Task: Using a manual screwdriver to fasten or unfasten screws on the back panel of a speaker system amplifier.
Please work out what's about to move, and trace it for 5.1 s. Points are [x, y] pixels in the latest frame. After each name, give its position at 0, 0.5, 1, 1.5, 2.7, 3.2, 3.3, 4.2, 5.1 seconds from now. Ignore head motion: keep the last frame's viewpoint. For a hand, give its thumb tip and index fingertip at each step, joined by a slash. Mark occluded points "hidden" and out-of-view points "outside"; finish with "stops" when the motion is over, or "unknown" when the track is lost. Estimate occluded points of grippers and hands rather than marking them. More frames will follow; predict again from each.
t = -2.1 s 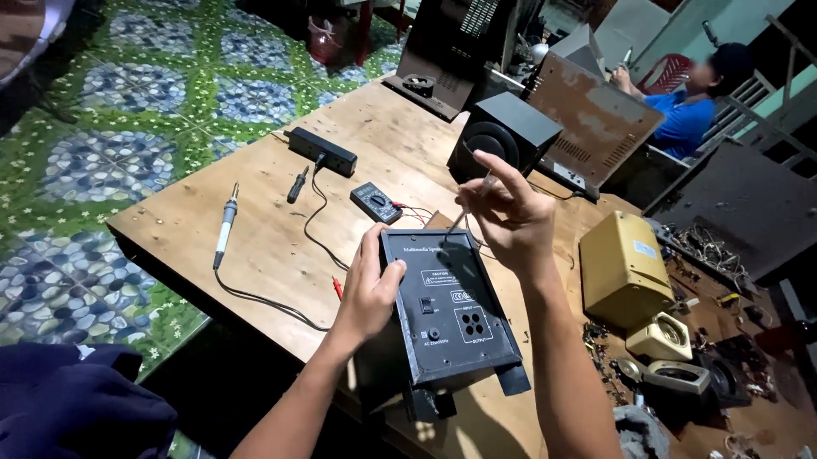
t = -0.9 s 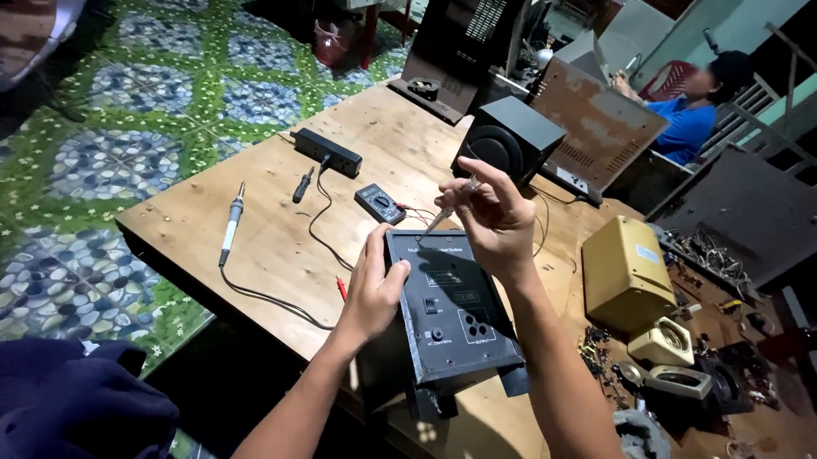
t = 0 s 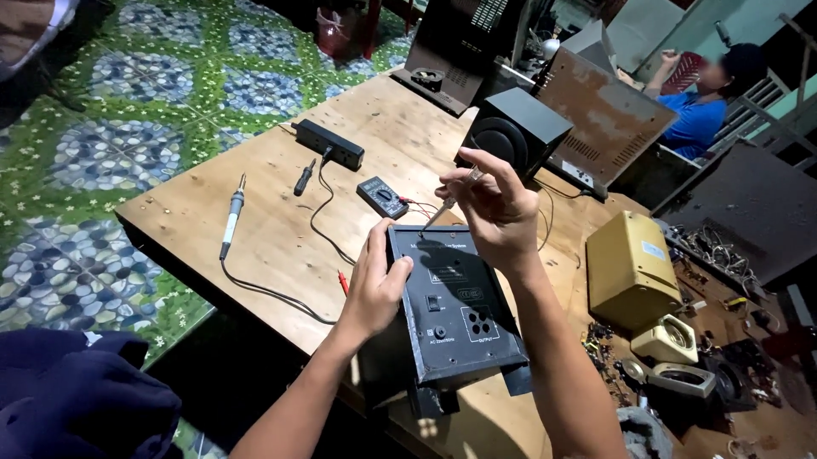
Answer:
black speaker amplifier box: [451, 302] [450, 303] [450, 304] [450, 300] [443, 305] [434, 301] [435, 295] [450, 270] [445, 269]
clear-handled screwdriver: [451, 200] [449, 201] [440, 200] [445, 199] [549, 315] [485, 389] [485, 390] [522, 318] [504, 308]
left hand: [404, 261]/[399, 221] [404, 262]/[400, 222] [403, 262]/[398, 221] [403, 261]/[398, 221] [400, 259]/[397, 222] [397, 255]/[397, 223] [398, 249]/[399, 218] [410, 242]/[409, 202] [409, 258]/[433, 233]
right hand: [449, 186]/[458, 148] [454, 193]/[449, 145] [428, 186]/[424, 150] [440, 177]/[441, 155] [533, 326]/[532, 307] [475, 398]/[485, 398] [472, 391]/[484, 390] [505, 317]/[511, 314] [501, 310]/[499, 304]

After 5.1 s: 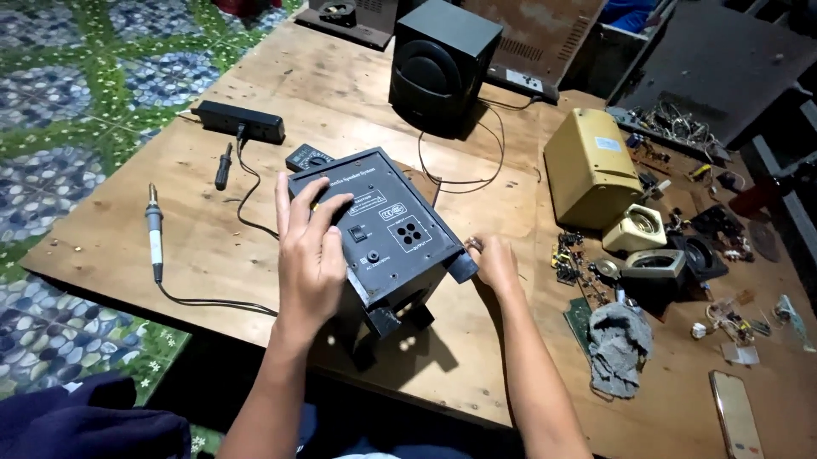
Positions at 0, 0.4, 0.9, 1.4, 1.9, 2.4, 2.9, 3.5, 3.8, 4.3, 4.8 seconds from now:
clear-handled screwdriver: [472, 245] [488, 227] [487, 240] [475, 241] [457, 248] [469, 238] [506, 236] [480, 235] [477, 233] [467, 231] [463, 228]
small dark screw: hidden hidden [442, 249] [428, 255] [423, 257] stops
right hand: [469, 247]/[467, 242] [474, 233]/[472, 227] [451, 253]/[445, 239] [437, 261]/[430, 248] [434, 262]/[424, 257] [461, 255]/[444, 243] [510, 224]/[531, 167] [477, 230]/[498, 173] [474, 227]/[492, 171] [465, 222]/[479, 167] [458, 217]/[470, 166]

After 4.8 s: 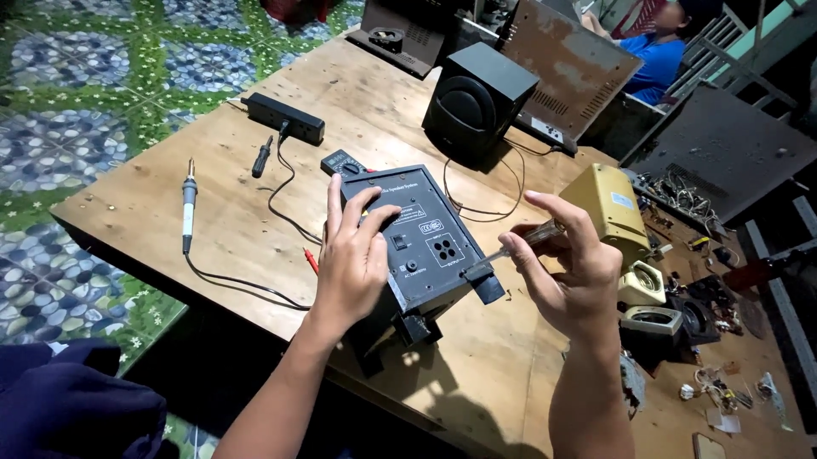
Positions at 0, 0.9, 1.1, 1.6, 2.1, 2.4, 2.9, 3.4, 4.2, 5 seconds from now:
clear-handled screwdriver: [513, 246] [502, 236] [497, 237] [497, 238] [499, 245] [503, 243] [491, 244] [495, 243] [499, 240] [496, 272]
left hand: [375, 241]/[399, 214] [376, 237]/[400, 213] [376, 238]/[399, 212] [375, 241]/[399, 215] [375, 241]/[399, 215] [374, 241]/[398, 215] [375, 243]/[400, 216] [375, 243]/[400, 216] [375, 243]/[399, 216] [343, 210]/[333, 178]
right hand: [509, 236]/[531, 191] [492, 229]/[506, 193] [497, 236]/[504, 187] [505, 226]/[495, 189] [511, 235]/[498, 196] [507, 220]/[503, 187] [500, 228]/[499, 171] [489, 233]/[492, 183] [487, 229]/[489, 191] [478, 277]/[466, 275]

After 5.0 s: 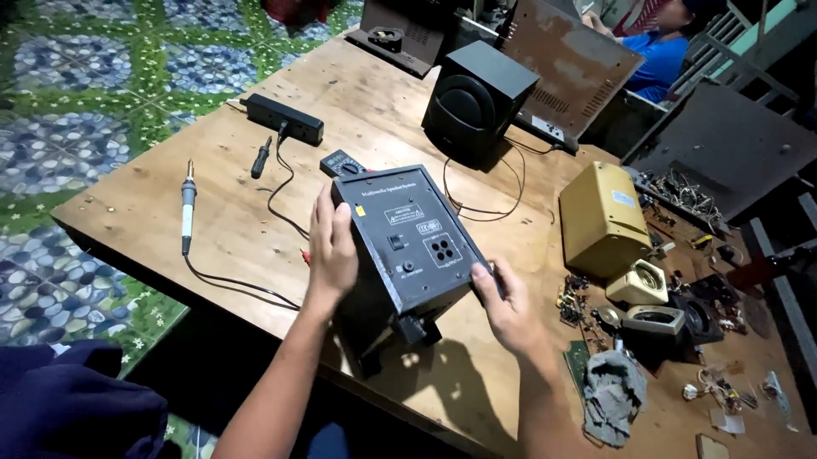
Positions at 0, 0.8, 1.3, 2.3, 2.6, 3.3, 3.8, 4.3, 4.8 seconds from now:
black speaker amplifier box: [406, 246] [413, 263] stops
clear-handled screwdriver: [494, 272] [523, 321] [524, 300] [525, 325] stops
small dark screw: hidden [510, 296] [512, 296] [507, 246] [468, 212] [441, 199] stops
left hand: [342, 210]/[332, 177] [375, 215]/[363, 180] [378, 215]/[367, 182] [376, 217]/[364, 185] stops
right hand: [478, 276]/[465, 275] [516, 324]/[520, 316] [513, 303]/[517, 293] [507, 252]/[507, 245] [470, 218]/[468, 204] [449, 206]/[440, 196] [444, 211]/[442, 203] [447, 212]/[446, 206] [463, 218]/[448, 211]

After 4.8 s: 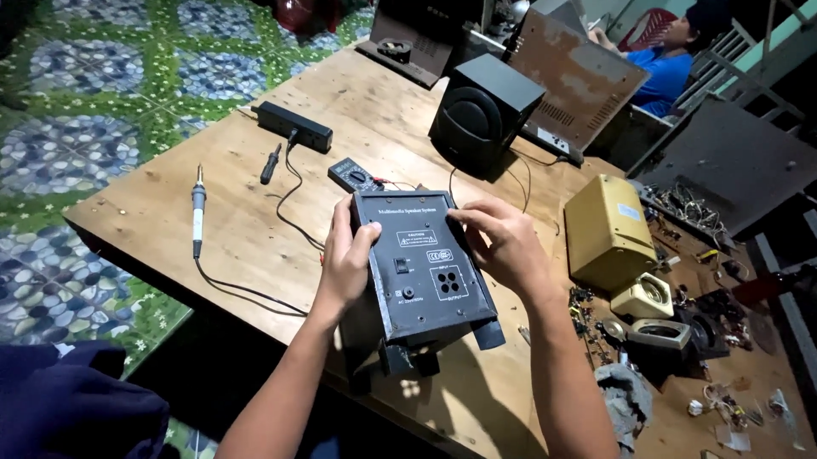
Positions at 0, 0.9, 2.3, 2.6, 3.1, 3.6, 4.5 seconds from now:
clear-handled screwdriver: [525, 334] hidden [494, 178] [485, 178] [480, 177] [480, 177] [471, 173]
right hand: [468, 227]/[453, 219] [508, 328]/[505, 300] [514, 165]/[536, 126] [505, 170]/[520, 131] [495, 174]/[506, 131] [500, 174]/[509, 132] [483, 161]/[480, 127]

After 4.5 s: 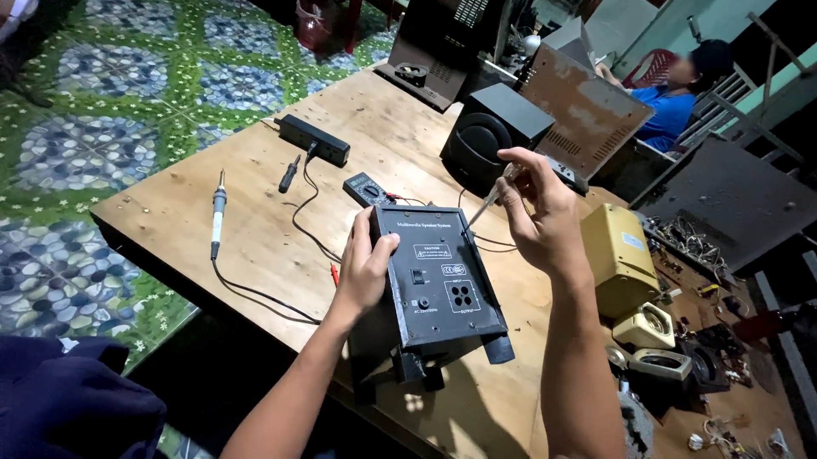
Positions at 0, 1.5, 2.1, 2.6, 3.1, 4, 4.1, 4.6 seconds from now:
clear-handled screwdriver: [495, 193] [488, 204] [486, 203] [484, 207] [486, 208] [493, 201] [492, 206] [534, 226]
right hand: [503, 183]/[502, 152] [490, 203]/[489, 189] [485, 196]/[485, 179] [489, 205]/[487, 186] [492, 204]/[493, 183] [490, 203]/[501, 187] [490, 200]/[502, 188] [541, 222]/[546, 218]

